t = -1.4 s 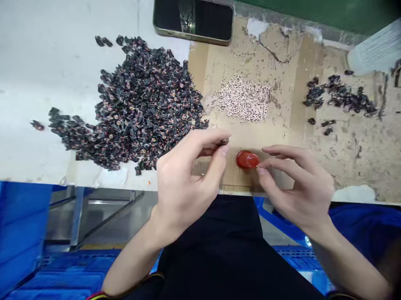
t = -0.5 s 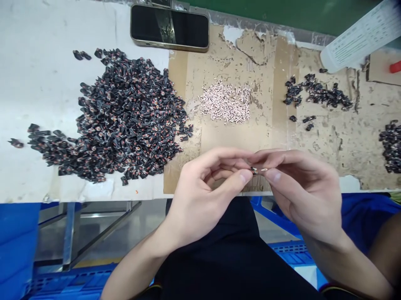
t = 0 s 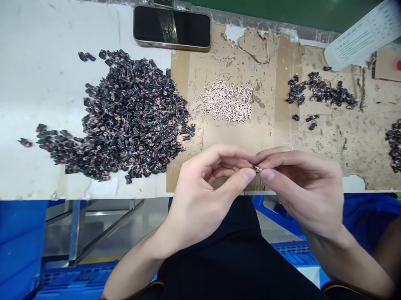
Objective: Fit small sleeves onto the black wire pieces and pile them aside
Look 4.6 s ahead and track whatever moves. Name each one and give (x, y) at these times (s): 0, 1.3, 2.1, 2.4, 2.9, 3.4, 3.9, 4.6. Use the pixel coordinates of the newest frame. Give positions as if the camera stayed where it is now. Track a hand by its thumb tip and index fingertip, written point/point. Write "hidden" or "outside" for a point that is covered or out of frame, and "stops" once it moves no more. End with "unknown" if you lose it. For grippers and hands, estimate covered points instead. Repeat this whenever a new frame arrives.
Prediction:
small pale sleeve: hidden hidden (263, 108) (275, 118) (269, 135) (259, 162) (243, 167) (260, 169)
left hand: (262, 174)/(257, 162) (175, 109)/(180, 110) (218, 124)/(230, 121) (252, 131)/(275, 123) (255, 140)/(266, 136) (229, 155)/(235, 148) (208, 153)/(219, 141) (249, 172)/(252, 161)
right hand: (256, 174)/(262, 171) (244, 111)/(238, 105) (267, 106)/(271, 94) (279, 116)/(287, 105) (271, 138)/(275, 134) (259, 164)/(259, 163) (248, 168)/(245, 166) (258, 169)/(261, 172)

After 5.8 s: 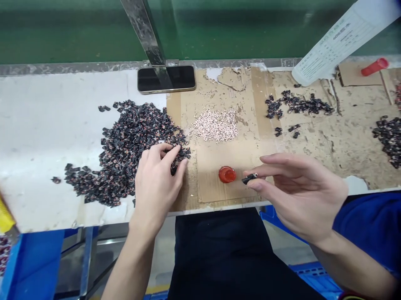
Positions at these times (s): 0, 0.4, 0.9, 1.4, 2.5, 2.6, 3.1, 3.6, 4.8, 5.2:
black wire piece: hidden hidden (170, 155) hidden hidden hidden (194, 171) (233, 183) stops
small pale sleeve: hidden hidden hidden (227, 126) (241, 176) (238, 177) (232, 179) (243, 182) (236, 185) (238, 182)
left hand: (184, 158)/(182, 148) (174, 156)/(178, 153) (173, 158)/(176, 150) (189, 154)/(196, 142) (223, 178)/(229, 176) (212, 177)/(215, 169) (195, 178)/(198, 168) (231, 187)/(236, 182) (238, 193)/(236, 184) (238, 185)/(226, 175)
right hand: (241, 182)/(259, 160) (283, 142)/(283, 132) (218, 131)/(213, 133) (228, 128)/(229, 121) (243, 177)/(238, 176) (241, 180)/(237, 180) (239, 181)/(231, 181) (243, 181)/(241, 183) (238, 188)/(236, 185) (236, 188)/(240, 178)

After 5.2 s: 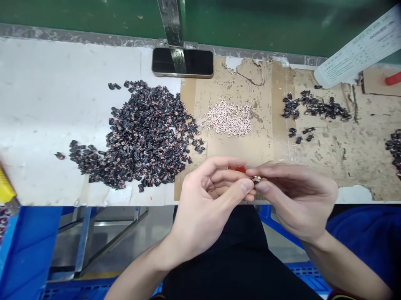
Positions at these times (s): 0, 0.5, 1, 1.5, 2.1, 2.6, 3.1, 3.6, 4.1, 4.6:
black wire piece: (256, 179) (275, 156) hidden hidden hidden hidden hidden hidden hidden hidden
black wire piece: hidden hidden hidden hidden (194, 139) hidden hidden hidden (224, 174) (220, 173)
small pale sleeve: hidden hidden hidden hidden hidden (264, 156) (257, 168) (251, 178) (252, 175) (246, 176)
left hand: (260, 180)/(247, 169) (213, 154)/(211, 138) (194, 133)/(197, 132) (196, 134)/(198, 138) (209, 141)/(213, 137) (254, 161)/(266, 158) (243, 170)/(250, 172) (247, 180)/(248, 178) (229, 179)/(229, 173) (221, 179)/(226, 170)
right hand: (252, 184)/(265, 173) (280, 157)/(279, 155) (235, 128)/(231, 124) (209, 123)/(209, 129) (245, 113)/(246, 121) (260, 156)/(255, 162) (250, 170)/(251, 168) (248, 178)/(250, 182) (254, 178)/(254, 177) (251, 177)/(248, 177)

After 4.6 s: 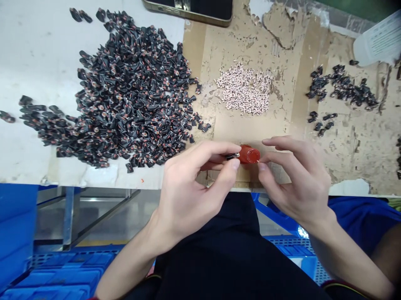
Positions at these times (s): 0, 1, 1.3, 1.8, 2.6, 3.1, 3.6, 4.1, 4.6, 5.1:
black wire piece: (232, 156) (246, 156) (278, 166) (280, 168) (296, 163) (321, 164) (304, 137) hidden hidden hidden
small pale sleeve: (258, 162) (267, 162) (294, 164) (286, 167) (301, 164) (326, 162) hidden hidden hidden hidden
left hand: (233, 164)/(242, 153) (241, 160)/(256, 154) (274, 169)/(284, 164) (276, 171)/(284, 166) (294, 169)/(306, 161) (325, 163)/(318, 175) (231, 133)/(234, 121) (201, 121)/(204, 123) (203, 111)/(204, 102) (218, 104)/(215, 92)
right hand: (262, 164)/(262, 164) (271, 164)/(272, 166) (293, 162)/(292, 169) (287, 166)/(287, 174) (295, 165)/(306, 165) (296, 169)/(343, 154) (308, 140)/(311, 136) (260, 102)/(256, 93) (259, 90)/(245, 93) (267, 85)/(263, 78)

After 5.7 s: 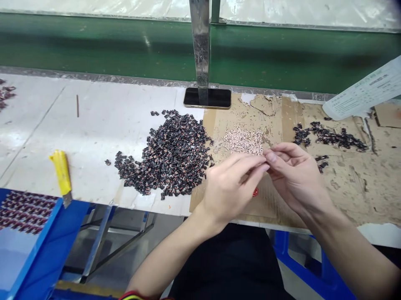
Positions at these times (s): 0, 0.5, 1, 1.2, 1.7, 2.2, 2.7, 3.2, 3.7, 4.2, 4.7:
black wire piece: hidden hidden hidden hidden (220, 179) (258, 197) (261, 203) (260, 205) (262, 197) (290, 169) hidden
small pale sleeve: hidden hidden hidden (275, 189) (255, 195) (272, 201) (268, 204) (264, 206) (264, 194) hidden hidden
left hand: (265, 166)/(269, 163) (259, 175)/(268, 177) (260, 187)/(271, 189) (242, 188)/(253, 182) (221, 183)/(223, 177) (259, 197)/(262, 196) (262, 202)/(266, 201) (267, 206)/(264, 204) (266, 196)/(258, 197) (216, 165)/(214, 155) (210, 158)/(211, 157)
right hand: (267, 154)/(272, 150) (267, 177)/(267, 174) (267, 183)/(267, 186) (274, 189)/(272, 189) (261, 197)/(257, 196) (271, 202)/(270, 202) (270, 205)/(268, 206) (264, 209)/(264, 208) (260, 200)/(270, 187) (290, 170)/(289, 165) (265, 151)/(263, 146)

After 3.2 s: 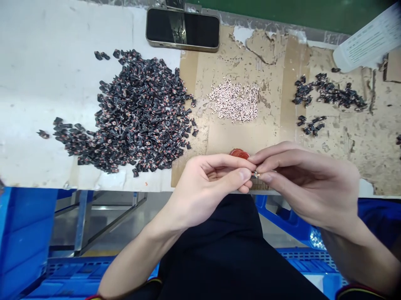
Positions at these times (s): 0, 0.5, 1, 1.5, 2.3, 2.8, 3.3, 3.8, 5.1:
black wire piece: (254, 174) (259, 164) (287, 132) hidden hidden hidden hidden hidden hidden
small pale sleeve: (259, 175) (262, 160) hidden hidden hidden hidden hidden hidden hidden
small pale sleeve: hidden hidden hidden hidden hidden (271, 114) (265, 165) (257, 169) (273, 169)
left hand: (265, 175)/(260, 172) (265, 162)/(252, 164) (199, 130)/(196, 117) (191, 123)/(194, 123) (209, 116)/(215, 106) (265, 122)/(272, 118) (259, 167)/(267, 170) (251, 171)/(259, 174) (254, 170)/(260, 160)
right hand: (258, 178)/(259, 177) (255, 168)/(273, 150) (286, 134)/(287, 127) (262, 110)/(259, 104) (257, 94)/(248, 95) (266, 125)/(274, 110) (264, 169)/(266, 162) (255, 172)/(259, 173) (272, 168)/(274, 170)

